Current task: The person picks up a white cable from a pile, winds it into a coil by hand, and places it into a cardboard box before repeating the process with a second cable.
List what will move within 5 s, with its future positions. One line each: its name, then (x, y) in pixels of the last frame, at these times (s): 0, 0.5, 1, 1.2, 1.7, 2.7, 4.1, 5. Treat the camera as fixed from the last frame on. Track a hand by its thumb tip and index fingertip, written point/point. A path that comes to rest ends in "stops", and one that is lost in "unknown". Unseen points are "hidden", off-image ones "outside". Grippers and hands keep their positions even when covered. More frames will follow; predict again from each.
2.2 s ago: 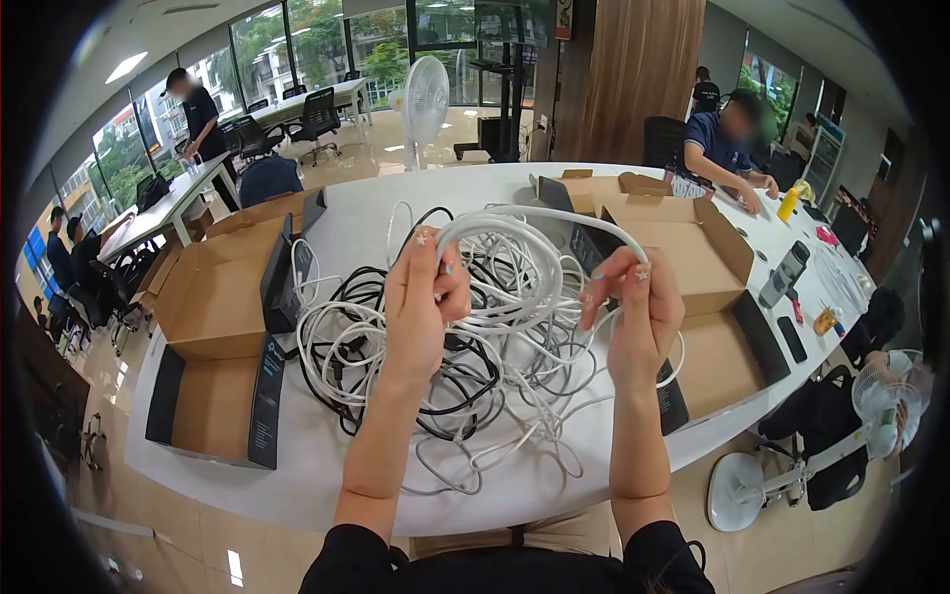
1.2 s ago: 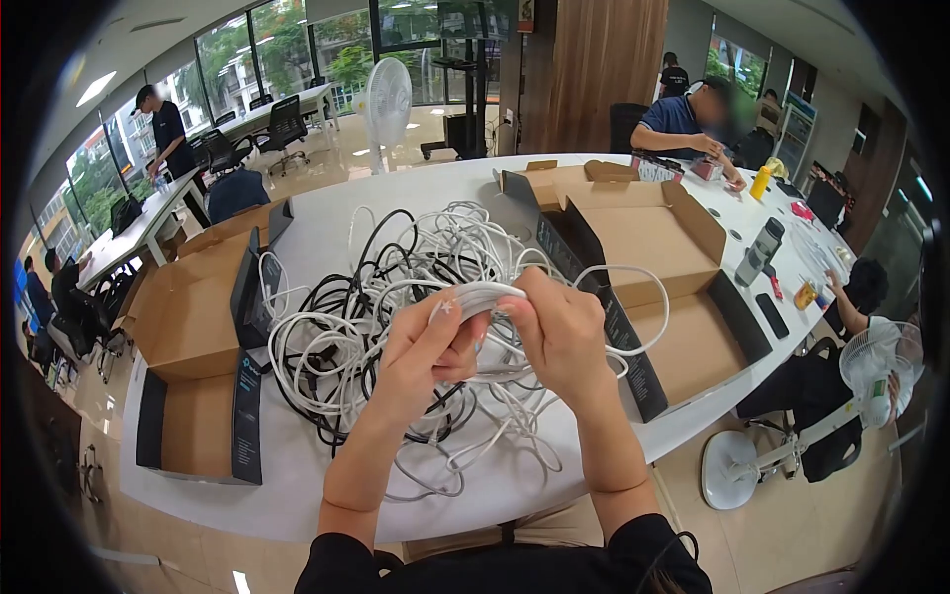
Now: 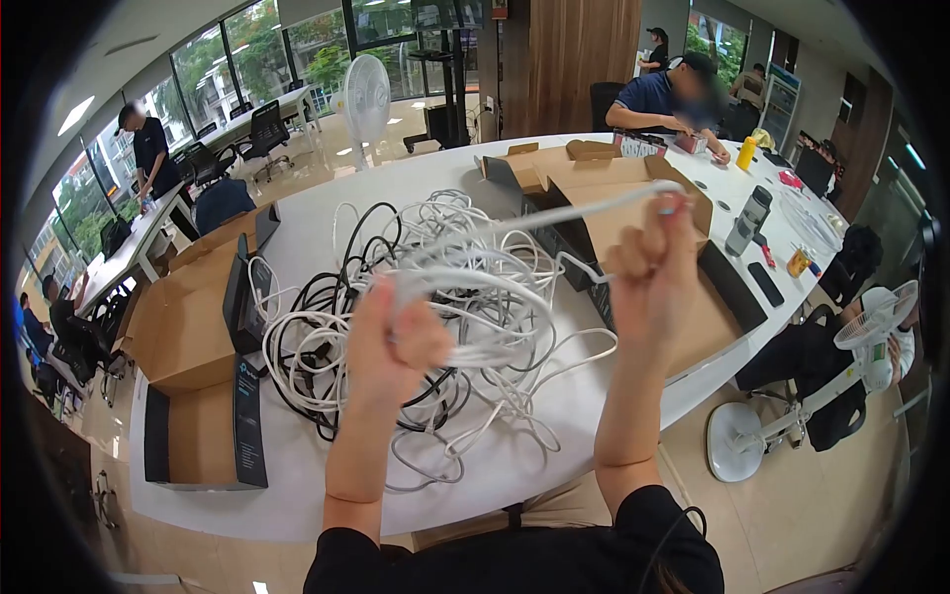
white cable: (472, 309) (390, 273) (426, 292) (430, 289) (508, 307) (463, 310) (399, 283) (390, 276)
left hand: (362, 271)/(387, 331) (280, 264)/(314, 314) (288, 287)/(319, 340) (298, 299)/(330, 350) (343, 341)/(373, 392) (436, 302)/(455, 323) (276, 284)/(312, 256) (288, 295)/(342, 287)
right hand: (684, 210)/(656, 206) (618, 242)/(587, 232) (524, 300)/(514, 249) (522, 305)/(517, 252) (598, 240)/(573, 203) (490, 338)/(525, 312) (544, 305)/(550, 294) (506, 302)/(477, 226)

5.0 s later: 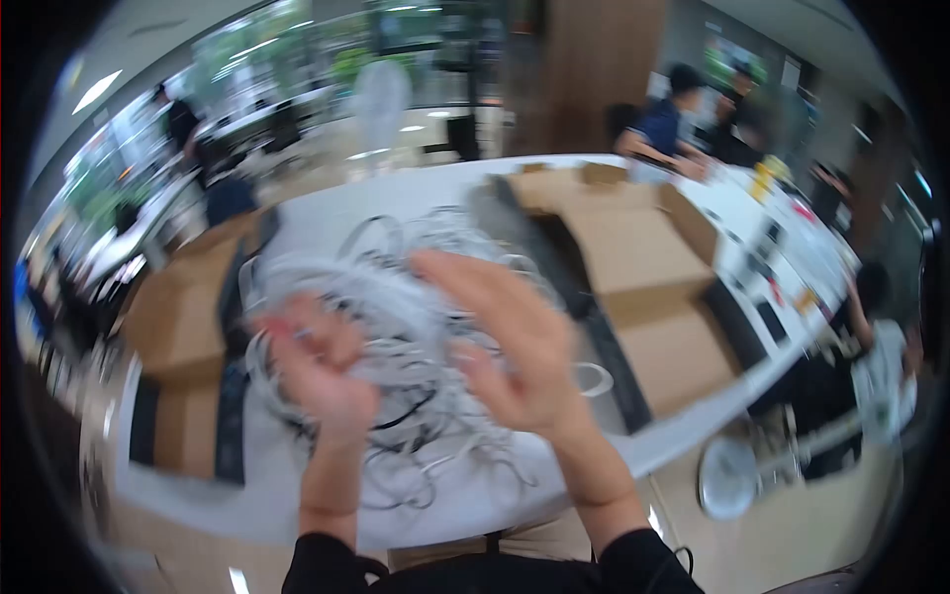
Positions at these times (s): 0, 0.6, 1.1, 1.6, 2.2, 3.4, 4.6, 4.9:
white cable: (356, 304) (449, 367) (494, 298) (423, 312) (457, 340) hidden (438, 329) (411, 298)
left hand: (255, 316)/(308, 312) (312, 368)/(415, 361) (354, 338)/(385, 363) (264, 341)/(316, 367) (327, 391)/(423, 374) unknown
right hand: (462, 347)/(433, 265) (496, 395)/(522, 348) (464, 388)/(489, 369) (469, 383)/(498, 345) (496, 364)/(536, 344) unknown

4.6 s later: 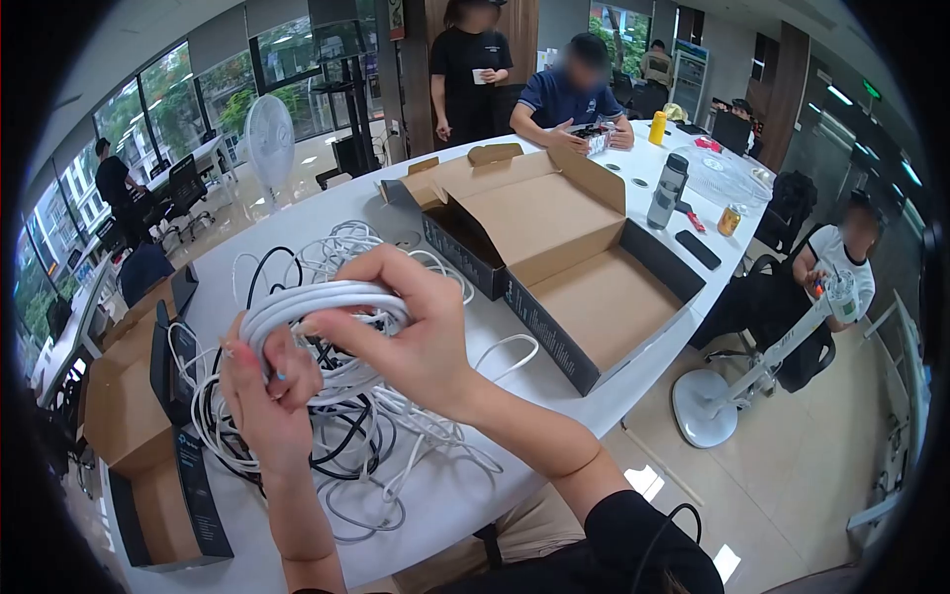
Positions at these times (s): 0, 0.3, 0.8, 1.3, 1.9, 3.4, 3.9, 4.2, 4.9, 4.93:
white cable: (324, 330) (290, 305) (340, 372) (346, 331) (299, 300) (306, 304) (331, 339) (302, 322) (285, 331) (288, 331)
left hand: (215, 338)/(271, 352) (208, 346)/(258, 356) (269, 362)/(331, 368) (268, 312)/(302, 357) (228, 338)/(285, 360) (232, 350)/(286, 358) (260, 316)/(308, 341) (206, 316)/(252, 341) (181, 351)/(223, 366) (185, 348)/(228, 362)
right hand: (322, 311)/(336, 290) (358, 261)/(333, 308) (317, 355)/(342, 354) (344, 264)/(337, 271) (366, 239)/(336, 273) (365, 242)/(346, 272) (334, 305)/(341, 292) (361, 261)/(340, 243) (339, 325)/(313, 258) (337, 329)/(318, 259)

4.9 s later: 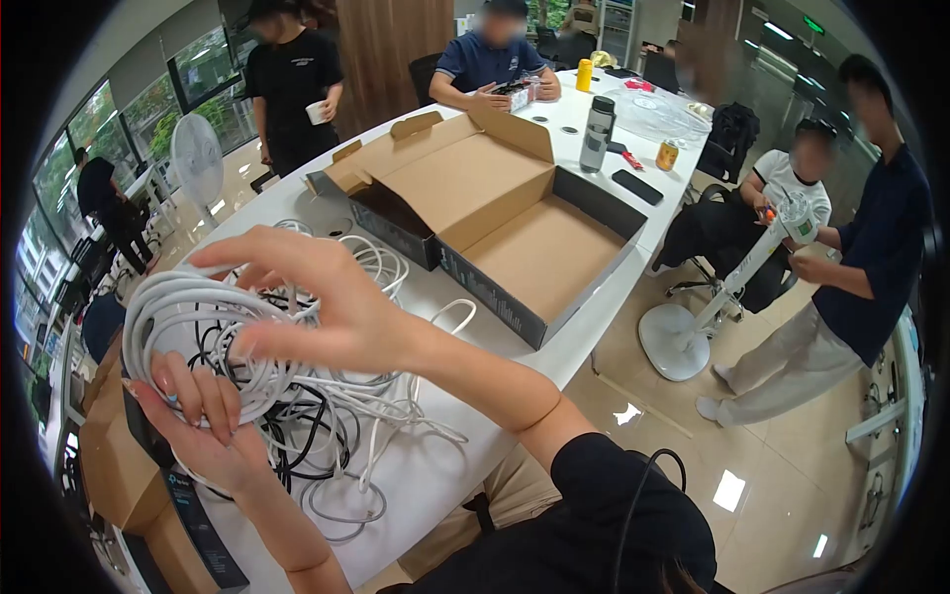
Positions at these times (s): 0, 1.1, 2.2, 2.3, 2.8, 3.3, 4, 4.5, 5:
white cable: (205, 342) (273, 374) (318, 422) (314, 425) (312, 448) (282, 452) (227, 388) (277, 297) (228, 315)
left hand: (131, 382)/(168, 385) (203, 368)/(219, 337) (291, 432)/(294, 406) (287, 439)/(293, 409) (244, 485)/(250, 443) (215, 459)/(219, 406) (167, 406)/(186, 366) (209, 311)/(239, 309) (169, 317)/(210, 322)
right hand: (235, 329)/(207, 266) (292, 330)/(322, 329) (328, 403)/(334, 391) (327, 409)/(336, 399) (311, 438)/(338, 455) (241, 407)/(263, 445) (249, 407)/(293, 333) (264, 245)/(265, 231) (252, 267)/(219, 243)

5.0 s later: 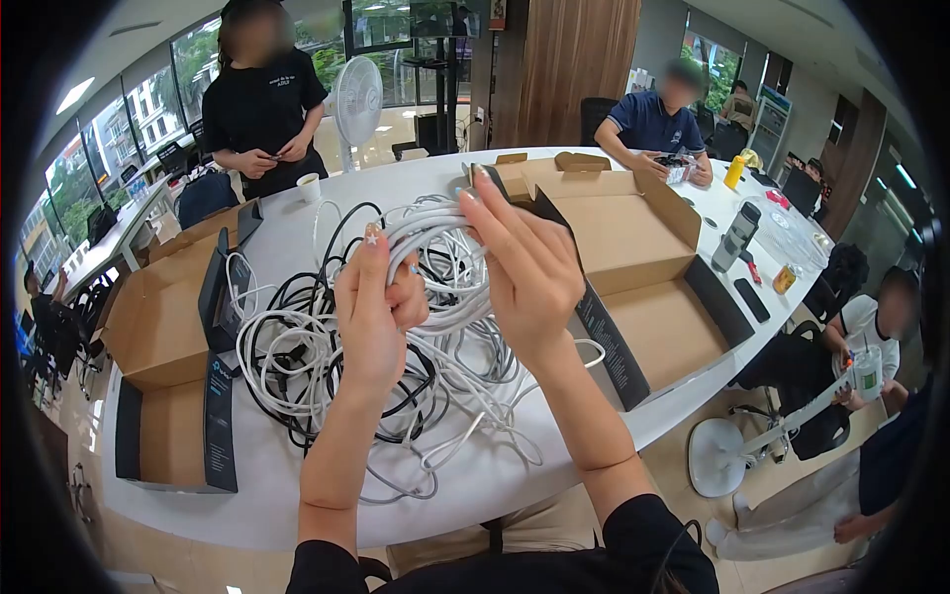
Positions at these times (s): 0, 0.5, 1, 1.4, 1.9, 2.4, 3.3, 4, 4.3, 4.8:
white cable: (442, 264) (453, 341) (550, 496) (707, 558) (743, 585) (739, 588) (782, 561) (758, 537) (757, 465) (664, 327)
left hand: (371, 234)/(411, 261) (332, 306)/(369, 288) (548, 544)/(537, 502) outside/(709, 575) outside outside (810, 555)/(802, 557) (778, 564)/(791, 542) (792, 517)/(816, 486) outside
right hand: (487, 235)/(474, 198) (565, 399)/(534, 226) (614, 531)/(664, 484) (756, 544)/(854, 503) outside/(780, 577) outside (804, 569)/(820, 563) (776, 549)/(800, 533) (785, 484)/(802, 469) (681, 333)/(688, 336)

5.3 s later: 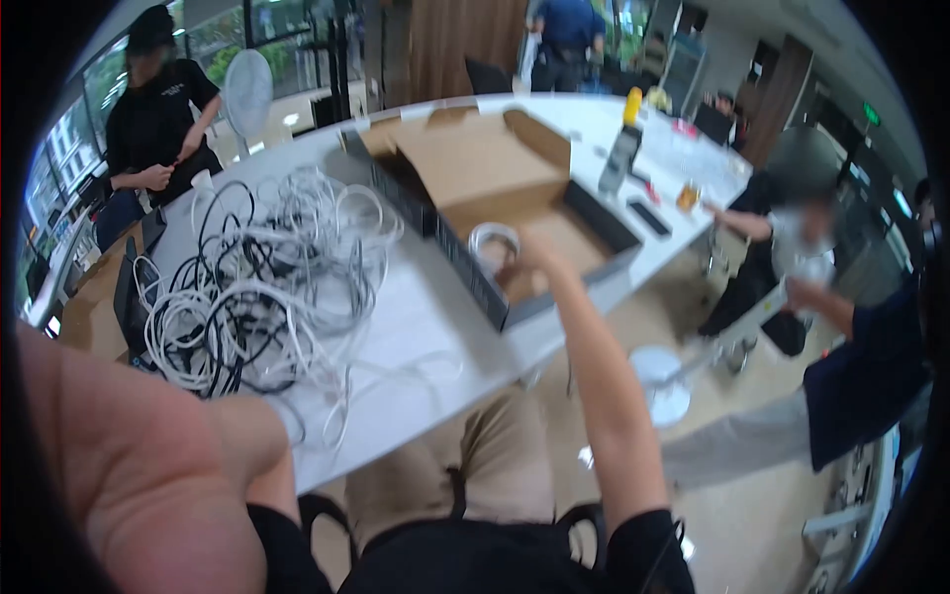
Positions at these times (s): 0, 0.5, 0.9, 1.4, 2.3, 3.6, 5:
white cable: (364, 383) (364, 383) (364, 383) (392, 334) (573, 340) (472, 355) (479, 381)
right hand: (505, 268)/(509, 237) (462, 245)/(468, 209) (383, 310)/(386, 294) (484, 292)/(471, 309) (770, 329)/(754, 314) (610, 344)/(584, 342) (634, 376)/(608, 366)

